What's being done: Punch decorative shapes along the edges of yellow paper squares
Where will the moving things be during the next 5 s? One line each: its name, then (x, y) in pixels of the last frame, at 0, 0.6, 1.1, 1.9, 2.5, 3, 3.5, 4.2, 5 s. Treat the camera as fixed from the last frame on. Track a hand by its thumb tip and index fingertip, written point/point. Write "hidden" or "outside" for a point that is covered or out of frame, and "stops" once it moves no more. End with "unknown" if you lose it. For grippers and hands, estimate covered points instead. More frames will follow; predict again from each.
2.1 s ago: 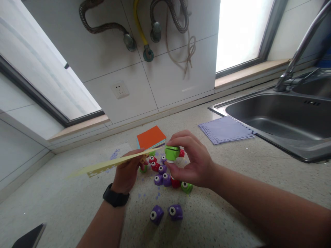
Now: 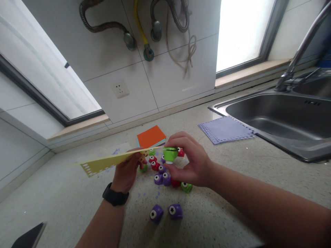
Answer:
yellow paper square: (117, 159) (117, 159) (117, 160) (127, 143) (139, 139) (140, 142) stops
green craft punch: (170, 154) (170, 154) (170, 154) (167, 147) (162, 148) (161, 152) (160, 154) stops
left hand: (141, 153)/(143, 152) (142, 153)/(143, 151) (141, 154)/(143, 150) (145, 155)/(146, 154) (145, 156)/(147, 147) (147, 157)/(150, 147) (150, 159)/(151, 146) (151, 159)/(152, 148) (152, 159)/(153, 150)
right hand: (167, 165)/(166, 149) (167, 165)/(165, 150) (167, 164)/(166, 149) (164, 157)/(166, 145) (161, 150)/(159, 149) (159, 152)/(159, 153) (158, 153)/(159, 156) stops

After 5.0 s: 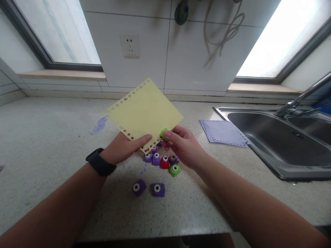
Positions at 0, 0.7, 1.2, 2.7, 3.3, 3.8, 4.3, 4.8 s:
yellow paper square: (144, 114) (144, 114) (144, 114) (140, 107) (139, 109) (146, 113) (150, 118) (154, 115)
green craft punch: (165, 134) (165, 134) (165, 134) (167, 130) (162, 144) (162, 148) stops
left hand: (153, 135)/(154, 126) (153, 136)/(155, 128) (154, 137)/(155, 130) (146, 125)/(150, 126) (143, 124)/(148, 122) (146, 128)/(147, 130) (146, 133)/(150, 136) (145, 132)/(144, 141)
right hand: (162, 133)/(162, 135) (162, 134)/(162, 136) (163, 133)/(163, 136) (167, 128)/(167, 131) (163, 144)/(167, 147) (166, 138)/(166, 143) (173, 123)/(171, 128) (174, 123)/(173, 123)

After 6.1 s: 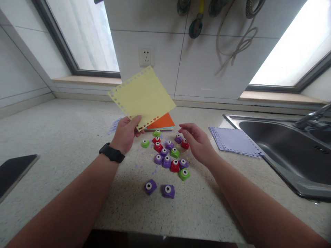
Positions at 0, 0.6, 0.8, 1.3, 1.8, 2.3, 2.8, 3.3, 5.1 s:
yellow paper square: (142, 98) (138, 98) (139, 99) (140, 100) (143, 102) (153, 107) (154, 107) (162, 112) (145, 121)
purple craft punch: (179, 138) (179, 138) (179, 138) (179, 138) (177, 138) (175, 141) (190, 124) (197, 134) (197, 128)
purple craft punch: (168, 191) (167, 190) (162, 176) (159, 166) stops
purple craft punch: (151, 187) (151, 187) (149, 185) (144, 181) stops
left hand: (143, 116)/(143, 122) (139, 114)/(139, 119) (140, 114)/(140, 119) (140, 116)/(140, 121) (142, 117)/(142, 122) (149, 121)/(149, 128) (152, 123)/(151, 130) (159, 129)/(157, 137) (144, 123)/(144, 120)
right hand: (183, 131)/(179, 128) (162, 219)/(145, 168) (152, 190)/(146, 157) (178, 137)/(173, 131) (179, 139)/(176, 135) (175, 144)/(172, 139) (188, 127)/(188, 121) (185, 128)/(185, 130) (191, 138)/(198, 121)

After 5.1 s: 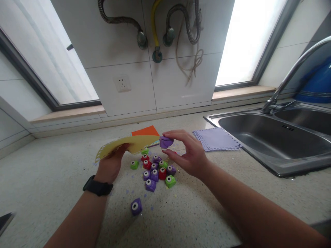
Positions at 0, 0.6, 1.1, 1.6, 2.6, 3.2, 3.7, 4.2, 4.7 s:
yellow paper square: (128, 143) (129, 146) (129, 147) (130, 148) (134, 140) (136, 136) (136, 136) (138, 135) (139, 134)
left hand: (127, 145)/(127, 142) (130, 144)/(130, 143) (130, 145)/(131, 143) (130, 147)/(133, 145) (130, 144)/(130, 141) (133, 145)/(133, 140) (134, 146)/(134, 142) unknown
right hand: (165, 151)/(165, 137) (164, 152)/(163, 138) (164, 153)/(162, 139) (163, 152)/(161, 140) (164, 149)/(164, 139) (162, 144)/(163, 139) (164, 142)/(164, 138) (161, 146)/(161, 144) (161, 143)/(161, 143)

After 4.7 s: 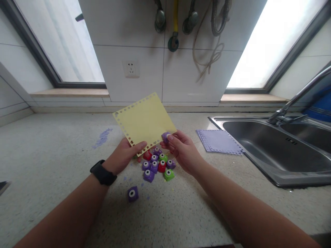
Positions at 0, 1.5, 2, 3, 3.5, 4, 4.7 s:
yellow paper square: (145, 123) (145, 127) (144, 127) (145, 126) (146, 125) (143, 126) (137, 121)
purple craft punch: (167, 137) (162, 143) (162, 143) (163, 144) (163, 145) (163, 142) (170, 136)
left hand: (147, 143)/(149, 146) (152, 145)/(152, 148) (153, 146)/(154, 147) (153, 147)/(153, 151) (154, 147)/(155, 150) (153, 146)/(155, 146) (147, 140)/(150, 140)
right hand: (167, 136)/(166, 136) (161, 142)/(161, 142) (161, 142)/(161, 142) (162, 141)/(162, 143) (161, 143)/(162, 144) (162, 140)/(164, 142) (170, 134)/(169, 136)

